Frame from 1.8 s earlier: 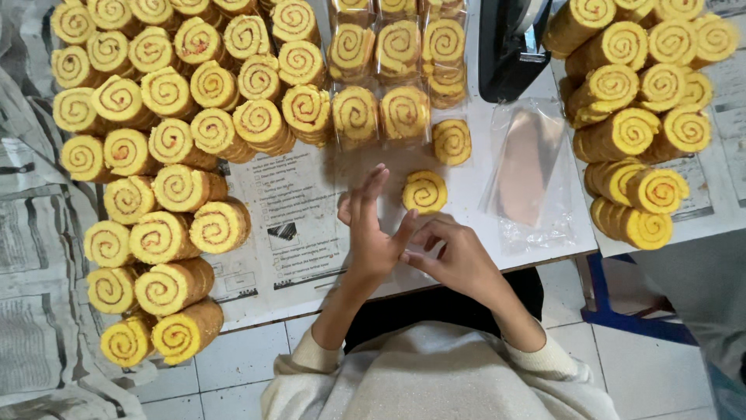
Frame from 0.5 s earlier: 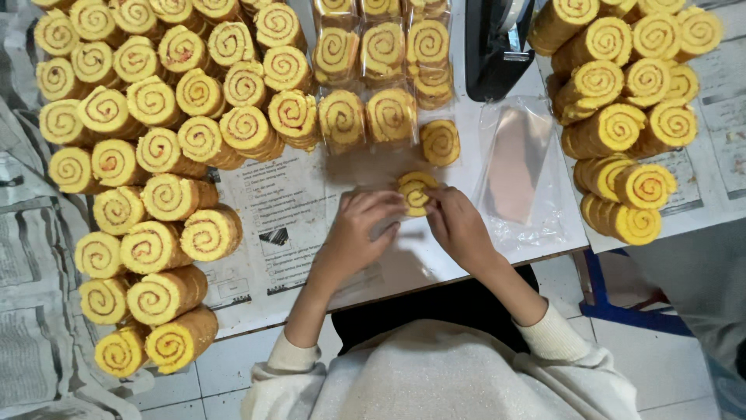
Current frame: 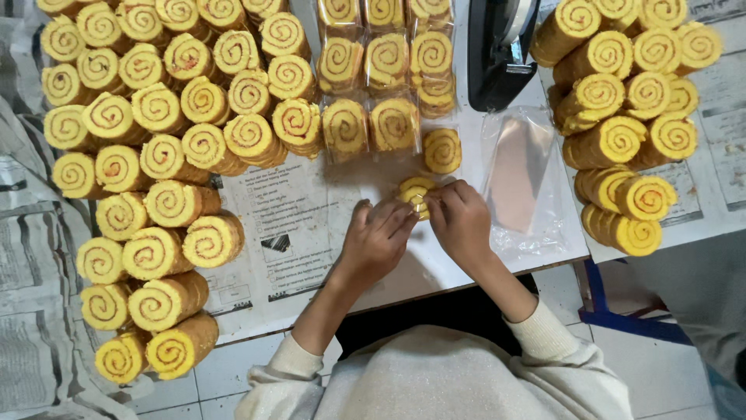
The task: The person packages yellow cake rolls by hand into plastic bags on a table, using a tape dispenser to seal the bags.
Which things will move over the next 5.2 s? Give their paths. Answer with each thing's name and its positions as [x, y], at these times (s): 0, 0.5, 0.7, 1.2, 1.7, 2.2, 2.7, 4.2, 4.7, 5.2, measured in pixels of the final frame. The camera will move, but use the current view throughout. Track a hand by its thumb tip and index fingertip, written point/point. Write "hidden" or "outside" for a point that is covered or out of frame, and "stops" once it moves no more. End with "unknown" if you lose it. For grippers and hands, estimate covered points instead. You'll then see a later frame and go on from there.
yellow cake roll slice: [417, 197] [419, 198] [420, 197] [420, 197] [422, 197] [420, 198] [419, 198] [414, 194] [411, 197] [440, 184]
clear plastic wrapper: [417, 201] [418, 193] [420, 194] [420, 197] [423, 197] [421, 199] [420, 198] [413, 194] [411, 197] [440, 183]
left hand: [410, 230]/[421, 216] [415, 240]/[419, 215] [414, 239]/[417, 214] [410, 235]/[415, 215] [408, 231]/[418, 200] [403, 226]/[415, 203] [404, 226]/[415, 203] [402, 215]/[414, 210] [404, 217]/[412, 215] [407, 245]/[414, 227]
right hand: [428, 199]/[433, 193] [419, 175]/[421, 169] [428, 188]/[430, 194] [427, 205]/[424, 202] [421, 231]/[413, 218] [393, 261]/[395, 253] [389, 264]/[393, 260] [419, 203]/[423, 205] [425, 190]/[439, 170] [451, 194]/[465, 174]

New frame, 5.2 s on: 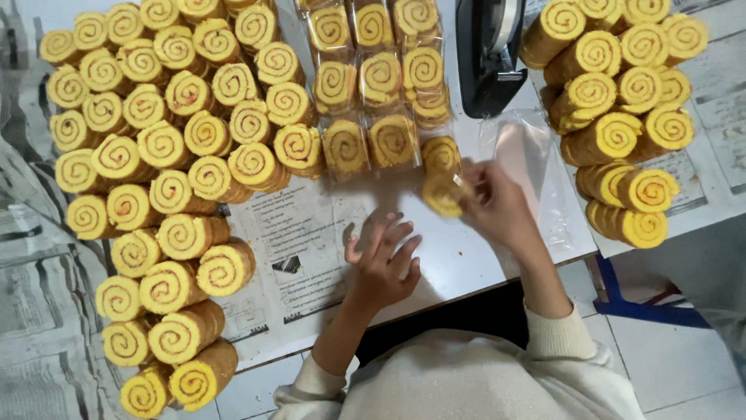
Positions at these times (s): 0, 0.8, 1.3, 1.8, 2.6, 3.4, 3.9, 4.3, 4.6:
yellow cake roll slice: [444, 194] [444, 147] stops
yellow cake roll slice: [221, 271] [221, 271] [221, 271] [221, 271] [221, 271] [225, 267] [363, 215] [412, 221] [409, 222]
clear plastic wrapper: [444, 194] [444, 147] stops
clear plastic wrapper: hidden hidden [529, 153] [414, 197] hidden hidden [408, 262] [403, 254] [409, 247]
left hand: [418, 259]/[423, 240] [416, 246]/[423, 233] [413, 238]/[420, 234] [427, 250]/[418, 220] [388, 250]/[378, 243] [406, 262]/[396, 237] [402, 256]/[387, 249] [410, 266]/[387, 240] [417, 286]/[398, 257]
right hand: [456, 203]/[467, 183] [437, 181]/[448, 162] [504, 187]/[518, 165] [431, 231]/[435, 209] [287, 260]/[285, 252] [237, 286]/[209, 250] [359, 252]/[345, 191] [411, 249]/[397, 201] [411, 253]/[408, 212]

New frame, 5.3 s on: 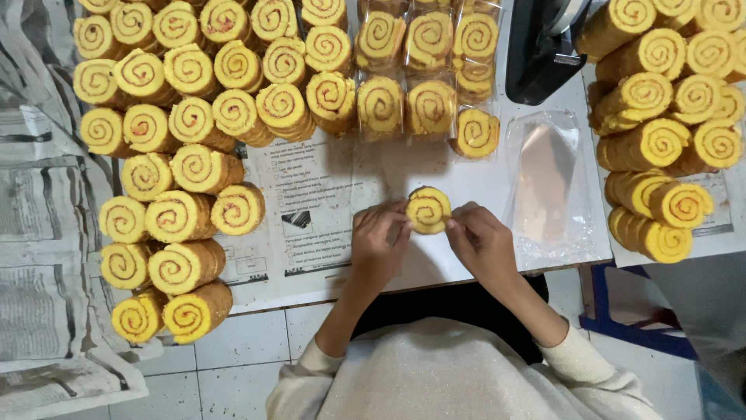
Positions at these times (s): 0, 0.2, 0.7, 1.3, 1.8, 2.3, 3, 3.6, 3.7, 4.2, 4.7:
yellow cake roll slice: [428, 210] [429, 209] [428, 203] [427, 206] [424, 206] [426, 206] [438, 198] stops
clear plastic wrapper: [428, 219] [429, 215] [428, 203] [427, 201] [424, 206] [426, 206] [441, 199] stops
left hand: [412, 222]/[407, 220] [415, 215]/[409, 215] [431, 241]/[434, 219] [424, 241]/[433, 217] [421, 230]/[431, 216] [413, 223]/[426, 205] [416, 218]/[430, 199] [427, 216]/[433, 200] [427, 216]/[433, 199] [426, 219]/[433, 203] [424, 220]/[431, 206]
right hand: [446, 222]/[450, 224] [445, 221]/[456, 208] [433, 223]/[433, 211] [433, 168]/[432, 162] [432, 207]/[432, 206] [435, 216]/[433, 207] [571, 39]/[569, 53] [560, 70]/[565, 73] [561, 68]/[564, 76] [567, 71]/[573, 84] [511, 137]/[520, 142]

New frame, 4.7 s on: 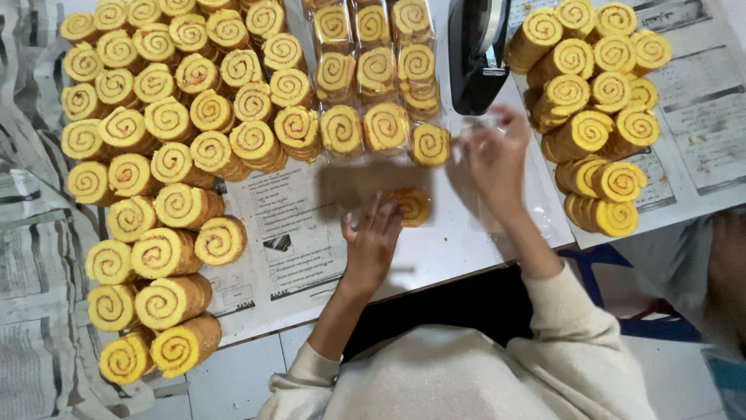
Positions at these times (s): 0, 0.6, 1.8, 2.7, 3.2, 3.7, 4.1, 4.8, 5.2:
yellow cake roll slice: [409, 207] [403, 205] [434, 135] stops
yellow cake roll slice: [219, 241] [219, 241] [219, 241] [219, 241] [219, 241] [219, 241] [214, 245] [403, 212] [396, 206]
clear plastic wrapper: [411, 207] [403, 205] [434, 135] stops
clear plastic wrapper: hidden hidden hidden [494, 167] [388, 209] hidden hidden [383, 224] [387, 222]
left hand: [399, 228]/[403, 213] [397, 226]/[406, 215] [402, 229]/[406, 221] [404, 231]/[410, 220] [391, 222]/[382, 199] [383, 247]/[377, 227] [398, 246]/[397, 228] [386, 257]/[385, 233] [389, 257]/[386, 238]
right hand: [460, 140]/[469, 144] [408, 205]/[414, 208] [449, 139]/[467, 117] [491, 190]/[491, 192] [407, 237]/[398, 216] [275, 240]/[262, 222] [220, 258]/[218, 224] [404, 219]/[405, 187] [395, 224]/[394, 180]

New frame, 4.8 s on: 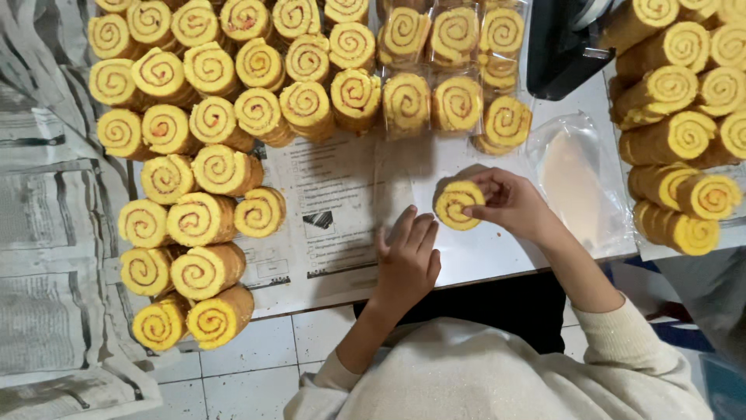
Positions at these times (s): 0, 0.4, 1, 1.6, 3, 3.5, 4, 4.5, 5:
yellow cake roll slice: [459, 204] [454, 198] [457, 205] [457, 205] [455, 213] [454, 204] [461, 206] [472, 195] [472, 192]
clear plastic wrapper: [437, 216] [443, 214] [449, 218] [458, 218] [455, 208] [455, 201] [462, 203] [478, 195] [477, 192]
left hand: [437, 252]/[439, 225] [440, 252]/[439, 231] [445, 251]/[440, 247] [449, 218]/[442, 223] [462, 238]/[463, 230] [459, 231]/[463, 225] [448, 222]/[454, 213] [470, 214]/[468, 202] [471, 211]/[468, 198]
right hand: [462, 214]/[465, 177] [452, 218]/[458, 170] [456, 244]/[464, 197] [471, 212]/[478, 212] [466, 197]/[478, 184] [466, 215]/[462, 216] [471, 224]/[474, 215] [601, 40]/[595, 48] [586, 56]/[586, 72]

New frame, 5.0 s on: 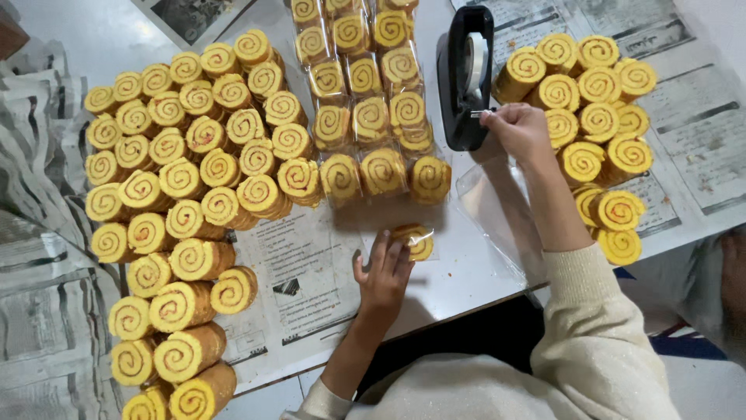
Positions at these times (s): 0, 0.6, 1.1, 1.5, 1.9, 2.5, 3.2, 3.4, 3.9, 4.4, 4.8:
yellow cake roll slice: [414, 243] [415, 241] [415, 240] [413, 241] [412, 241] [413, 243] [413, 241] [416, 243] [441, 256] [433, 167] [433, 171]
clear plastic wrapper: [416, 243] [417, 241] [415, 240] [413, 241] [412, 241] [413, 243] [413, 241] [416, 243] [441, 256] [433, 167] [433, 171]
left hand: [415, 260]/[409, 249] [415, 259]/[409, 248] [416, 260]/[412, 249] [414, 263]/[418, 251] [409, 263]/[419, 254] [412, 261]/[415, 250] [409, 258]/[418, 258] [409, 261]/[417, 259] [409, 278]/[421, 266] [420, 215]/[401, 196] [415, 213]/[412, 199]
right hand: [480, 117]/[486, 129] [485, 131]/[490, 134] [418, 244]/[422, 239] [417, 243]/[422, 240] [418, 242]/[421, 237] [417, 247]/[421, 242] [415, 247]/[421, 237] [418, 242]/[424, 224] [450, 260]/[445, 235] [428, 177]/[441, 160] [438, 178]/[441, 151]

